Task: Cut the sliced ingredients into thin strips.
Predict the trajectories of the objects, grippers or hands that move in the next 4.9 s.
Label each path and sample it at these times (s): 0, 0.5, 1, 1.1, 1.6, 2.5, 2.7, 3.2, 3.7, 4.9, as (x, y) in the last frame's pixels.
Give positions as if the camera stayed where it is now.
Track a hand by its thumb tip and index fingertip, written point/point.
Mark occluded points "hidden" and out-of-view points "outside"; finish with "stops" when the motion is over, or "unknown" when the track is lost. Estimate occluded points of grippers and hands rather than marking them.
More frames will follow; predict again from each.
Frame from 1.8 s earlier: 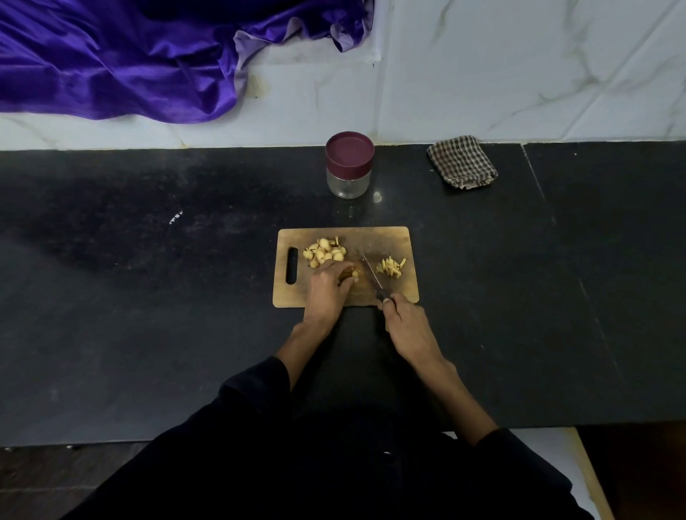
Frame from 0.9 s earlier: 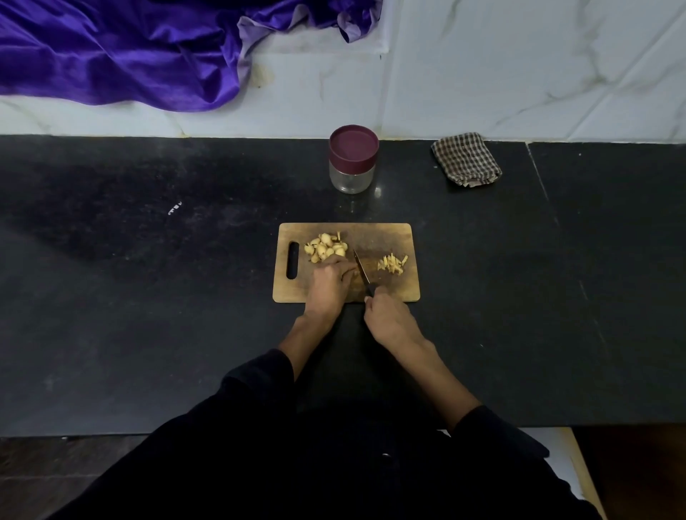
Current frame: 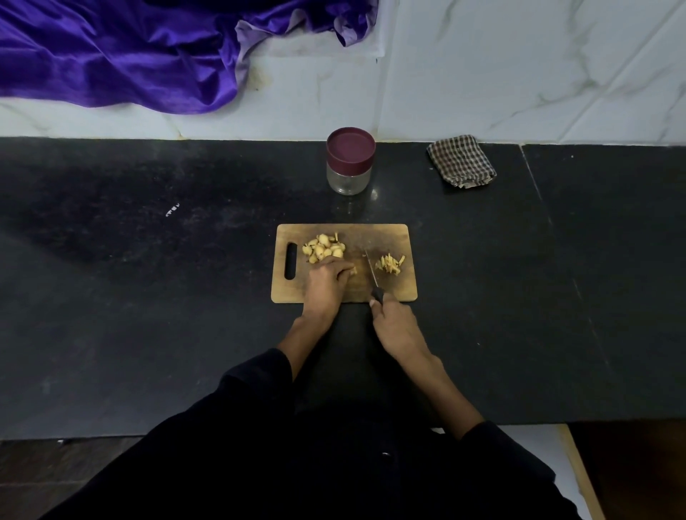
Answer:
black-handled knife: (376, 286) (365, 283) (367, 293) (373, 295) (366, 285) (371, 299) (383, 295) (367, 297) (358, 285) (381, 281)
left hand: (347, 271)/(351, 264) (345, 272)/(351, 264) (346, 271)/(351, 265) (348, 272)/(351, 264) (346, 272)/(349, 265) (347, 271)/(350, 265) (346, 272)/(350, 263) (339, 272)/(342, 267) (339, 274)/(343, 269) (334, 263)/(331, 252)
right hand: (372, 298)/(375, 303) (362, 295)/(366, 301) (364, 309)/(370, 311) (371, 308)/(376, 311) (363, 298)/(368, 305) (370, 313)/(376, 317) (379, 307)/(384, 311) (367, 309)/(372, 314) (354, 299)/(360, 305) (378, 295)/(382, 302)

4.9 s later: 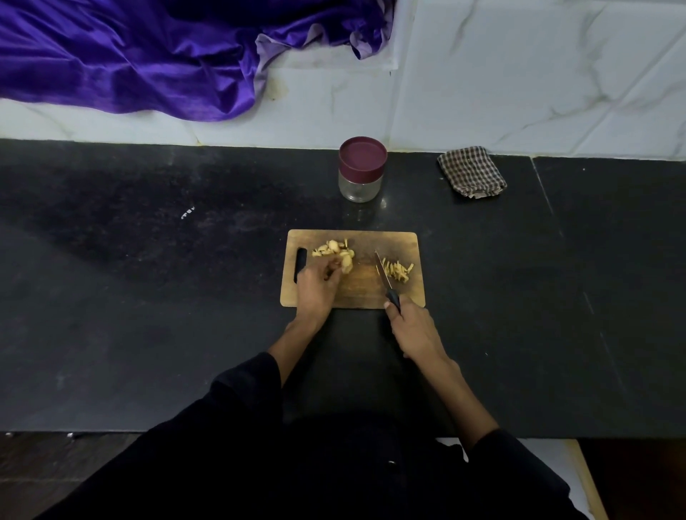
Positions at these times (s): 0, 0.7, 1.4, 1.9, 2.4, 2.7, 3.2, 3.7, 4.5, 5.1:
black-handled knife: (389, 287) (389, 286) (390, 286) (390, 285) (389, 285) (390, 286) (389, 286) (380, 287) (373, 287) (374, 304)
stacked ginger slices: (346, 264) (347, 264) (365, 276) stops
left hand: (343, 269)/(340, 258) (347, 261)/(348, 249) (362, 274)/(366, 266) (338, 261)/(335, 247) (355, 264)/(354, 254) (363, 269)/(367, 264) (358, 274)/(360, 263) stops
right hand: (386, 302)/(389, 309) (383, 297)/(385, 305) (383, 297)/(385, 305) (385, 297)/(386, 304) (384, 298)/(385, 303) (385, 297)/(386, 304) (384, 299)/(385, 304) (374, 301)/(377, 308) (367, 303)/(373, 307) (369, 322)/(376, 326)

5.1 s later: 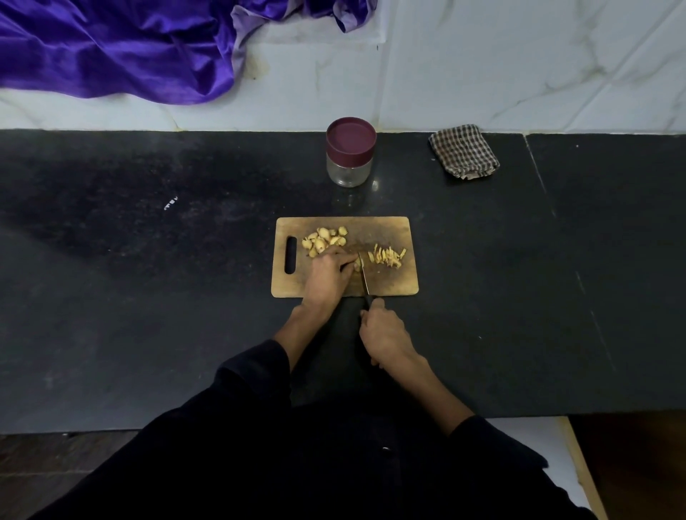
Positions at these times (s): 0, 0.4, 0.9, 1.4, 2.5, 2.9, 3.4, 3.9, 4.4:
black-handled knife: (367, 292) (365, 279) (372, 278) (364, 276) (382, 284) (366, 280) (363, 275) (368, 293) (366, 285)
right hand: (362, 310)/(370, 313) (361, 297)/(369, 299) (365, 292)/(370, 302) (357, 291)/(364, 297) (373, 298)/(380, 304) (360, 295)/(366, 305) (357, 292)/(365, 296) (366, 309)/(373, 313) (363, 300)/(370, 301)

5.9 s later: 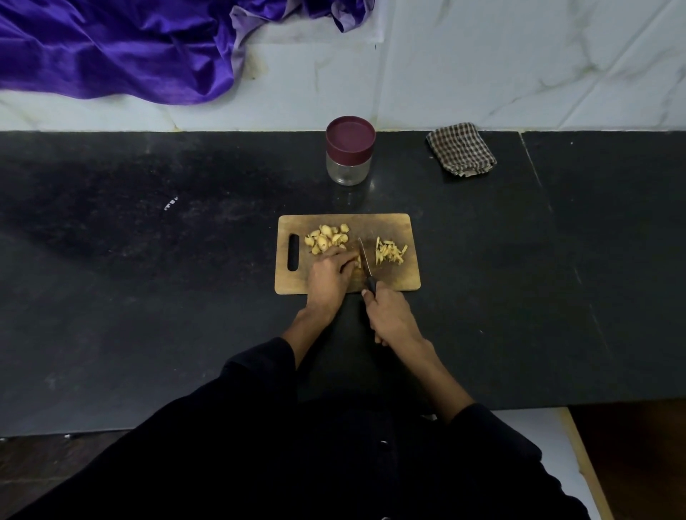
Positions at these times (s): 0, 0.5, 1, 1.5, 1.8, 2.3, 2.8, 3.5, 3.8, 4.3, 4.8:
right hand: (363, 289)/(368, 299) (359, 292)/(367, 299) (362, 305)/(370, 309) (365, 296)/(372, 297) (374, 291)/(381, 297) (362, 290)/(368, 298) (362, 289)/(368, 299) (359, 286)/(365, 293) (359, 285)/(366, 293) (360, 285)/(366, 292) (372, 282)/(377, 292)

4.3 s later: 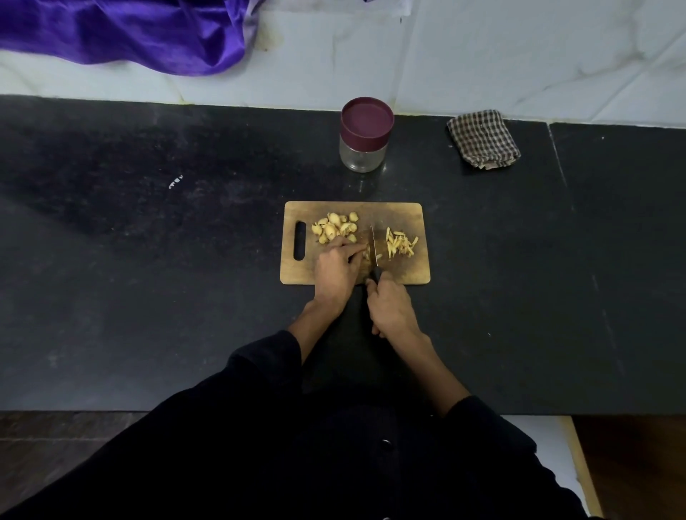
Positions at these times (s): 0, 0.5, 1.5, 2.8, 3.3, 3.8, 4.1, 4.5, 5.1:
right hand: (367, 279)/(373, 287) (381, 277)/(385, 287) (366, 288)/(373, 292) (364, 284)/(371, 294) (369, 290)/(372, 291) (372, 291)/(379, 294) (361, 288)/(367, 295) (360, 290)/(365, 295) (365, 299)/(368, 298)

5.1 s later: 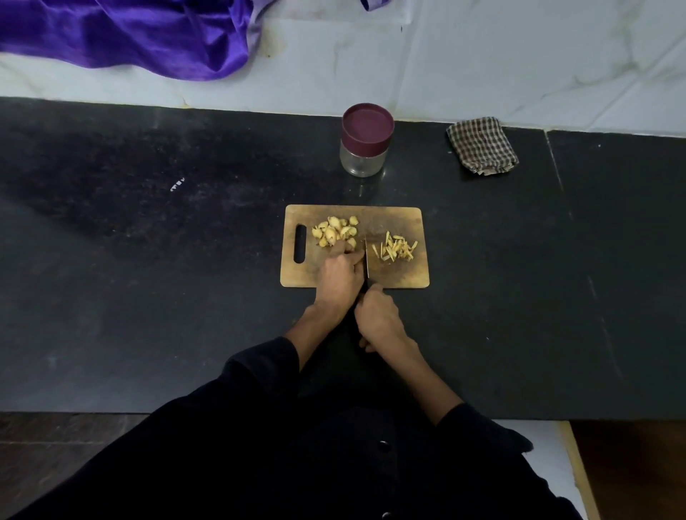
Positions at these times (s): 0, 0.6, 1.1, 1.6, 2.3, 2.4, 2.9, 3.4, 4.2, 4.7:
black-handled knife: (367, 276) (370, 277) (384, 274) (392, 274) (404, 273) (406, 275) (390, 265) (389, 265) (388, 272) (384, 274)
ginger slice: hidden (350, 244) (350, 244) (350, 244) (350, 244) (350, 244) (350, 244) (352, 246) (360, 261) (362, 259)
left hand: (354, 261)/(360, 252) (347, 259)/(353, 249) (348, 260)/(354, 251) (353, 258)/(356, 242) (373, 262)/(392, 230) (363, 259)/(384, 226) (334, 250)/(335, 237) (349, 249)/(349, 240) (355, 264)/(360, 246) (363, 267)/(360, 251)
right hand: (365, 303)/(368, 302) (363, 294)/(370, 302) (377, 293)/(384, 301) (392, 285)/(398, 285) (401, 289)/(412, 283) (403, 288)/(413, 284) (392, 278)/(388, 283) (389, 280)/(385, 284) (389, 284)/(386, 287) (384, 288)/(384, 287)

